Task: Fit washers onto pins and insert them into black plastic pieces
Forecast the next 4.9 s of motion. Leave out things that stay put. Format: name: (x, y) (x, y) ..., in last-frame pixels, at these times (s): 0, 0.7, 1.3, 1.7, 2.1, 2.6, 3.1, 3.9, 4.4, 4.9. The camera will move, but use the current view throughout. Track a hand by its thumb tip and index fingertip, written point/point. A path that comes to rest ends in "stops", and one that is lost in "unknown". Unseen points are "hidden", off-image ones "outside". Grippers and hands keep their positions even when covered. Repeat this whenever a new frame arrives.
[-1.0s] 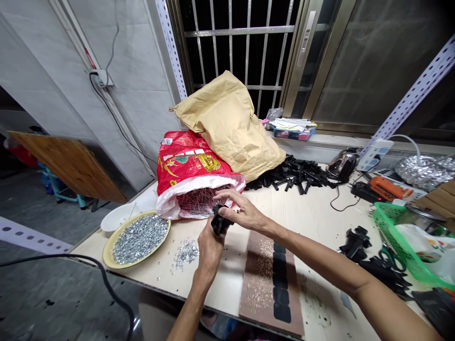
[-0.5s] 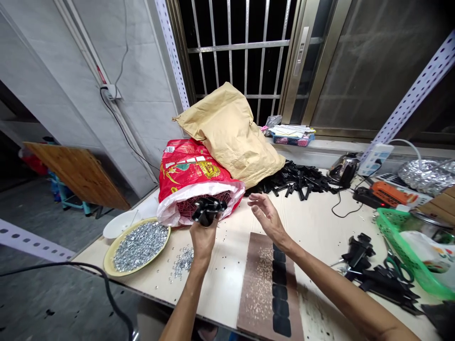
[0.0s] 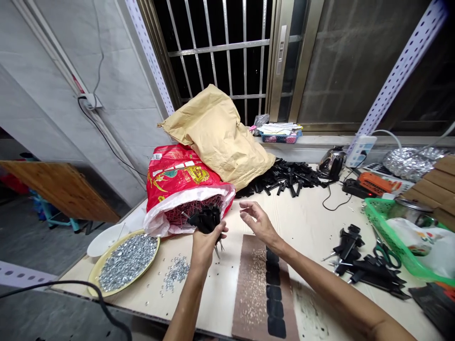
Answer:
bunch of black plastic pieces with pins: (207, 219) (237, 218) (236, 214) (259, 207) (270, 209) (265, 214) stops
black plastic piece with pin: hidden hidden hidden hidden hidden (267, 235) (251, 242) (223, 255) (230, 254) (235, 254)
left hand: (226, 221)/(222, 223) (233, 224)/(230, 211) (242, 223)/(238, 209) (255, 217)/(256, 200) (270, 215)/(272, 201) (266, 254)/(275, 234) (163, 271)/(164, 262) (199, 252)/(199, 254) (210, 253)/(208, 249) (218, 252)/(217, 248)
right hand: (242, 215)/(240, 203) (229, 222)/(227, 215) (234, 209)/(230, 211) (273, 201)/(277, 196) (296, 204)/(294, 204) (260, 223)/(258, 225) (249, 243)/(250, 240) (221, 257)/(212, 253) (224, 255)/(219, 252) (227, 253)/(230, 254)

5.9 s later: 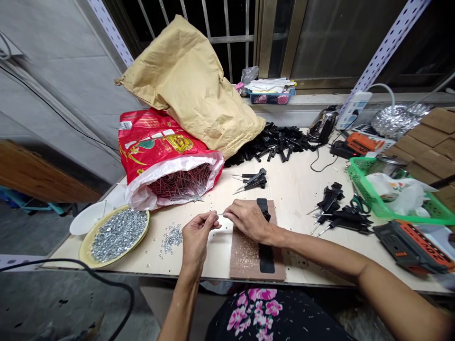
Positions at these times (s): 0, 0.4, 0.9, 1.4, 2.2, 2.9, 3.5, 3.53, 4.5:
black plastic piece with pin: (233, 216) (234, 217) (234, 218) (234, 218) (236, 218) (251, 214) (248, 216) (248, 217) (265, 218)
left hand: (217, 215)/(216, 213) (218, 215)/(217, 214) (219, 217)/(218, 216) (220, 217)/(219, 216) (220, 216)/(220, 216) (220, 216)/(220, 217) (220, 217)/(220, 219) (220, 217)/(220, 218) (238, 216)/(238, 215)
right hand: (226, 216)/(227, 215) (227, 216)/(228, 217) (226, 218)/(228, 217) (228, 218)/(228, 217) (230, 218)/(230, 218) (231, 215)/(231, 217) (228, 219)/(229, 217) (228, 219)/(229, 217) (248, 216)/(248, 216)

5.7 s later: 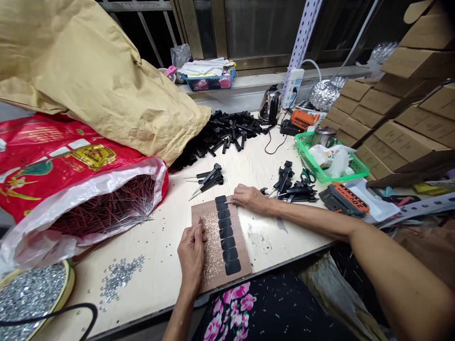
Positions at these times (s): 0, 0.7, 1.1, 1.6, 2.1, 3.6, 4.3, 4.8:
black plastic piece with pin: (247, 197) (249, 211) (249, 216) hidden hidden hidden hidden hidden
black plastic piece with pin: hidden hidden hidden (209, 185) (201, 191) (203, 219) (210, 216) (204, 220)
left hand: (201, 229)/(204, 221) (201, 228)/(204, 221) (200, 230)/(203, 222) (187, 244)/(192, 232) (99, 285)/(109, 273) (166, 230)/(168, 225) (173, 227)/(173, 224) (177, 226)/(178, 223)
right hand: (236, 215)/(239, 217) (237, 216)/(240, 220) (242, 221)/(246, 223) (208, 195)/(210, 195) (198, 197)/(195, 197) (185, 224)/(185, 223) (187, 224)/(190, 221) (188, 224)/(191, 226)

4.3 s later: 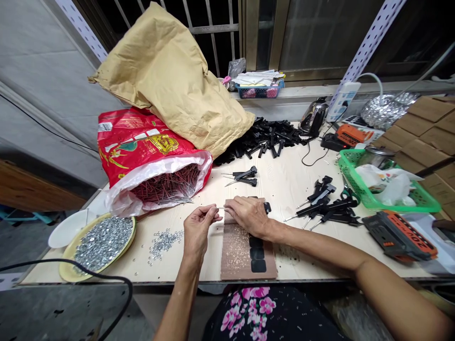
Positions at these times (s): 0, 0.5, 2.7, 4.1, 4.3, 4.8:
black plastic piece with pin: (249, 207) (242, 209) hidden (288, 186) stops
black plastic piece with pin: hidden hidden hidden (241, 177) (243, 185) (232, 212)
left hand: (217, 209)/(214, 207) (220, 209)/(218, 207) (238, 214)/(231, 205) (130, 274)/(135, 267) (128, 284)/(133, 278) (147, 265)/(148, 268)

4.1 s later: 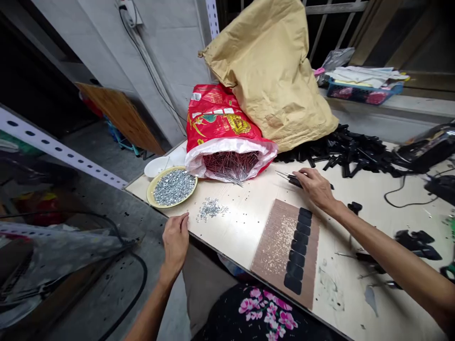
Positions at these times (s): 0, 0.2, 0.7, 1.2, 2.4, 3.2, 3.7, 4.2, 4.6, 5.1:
black plastic piece with pin: (301, 180) (306, 189) (291, 211) (279, 210) (286, 212) (298, 216) (328, 231) (331, 230) (332, 248) (364, 219)
left hand: (188, 218)/(190, 214) (184, 224)/(186, 221) (200, 218)/(199, 220) (261, 201)/(257, 200) (269, 203)/(265, 199) (282, 210)/(279, 203) (292, 216)/(284, 206) (289, 217)/(284, 207) (288, 217)/(283, 208) (263, 219)/(261, 211)
right hand: (301, 180)/(293, 175) (305, 192)/(296, 182) (284, 211)/(276, 203) (275, 212)/(269, 208) (283, 209)/(280, 208) (298, 213)/(298, 217) (321, 231)/(319, 234) (321, 243)/(319, 248) (332, 246)/(333, 248) (294, 172)/(292, 173)

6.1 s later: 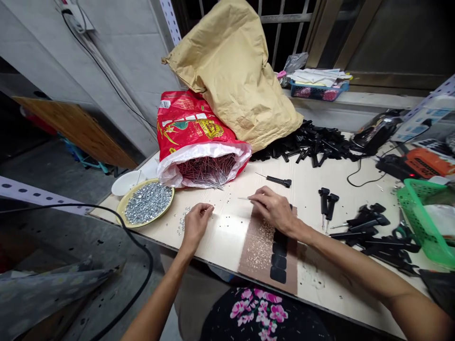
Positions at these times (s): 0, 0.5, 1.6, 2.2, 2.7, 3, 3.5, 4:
black plastic piece with pin: (262, 201) (260, 204) (281, 212) (313, 242) (321, 214) (317, 237) (348, 232) (348, 232)
left hand: (215, 208)/(213, 210) (237, 200)/(233, 200) (262, 203)/(257, 199) (265, 209)/(258, 200) (267, 209)/(259, 201) (266, 209)/(259, 201) (257, 214)/(256, 209) (207, 215)/(210, 211)
right hand: (254, 201)/(249, 199) (251, 206)/(244, 202) (270, 206)/(268, 209) (300, 229)/(298, 234) (302, 228)/(297, 236) (304, 236)/(300, 238) (274, 178)/(273, 177) (274, 178)/(270, 176)

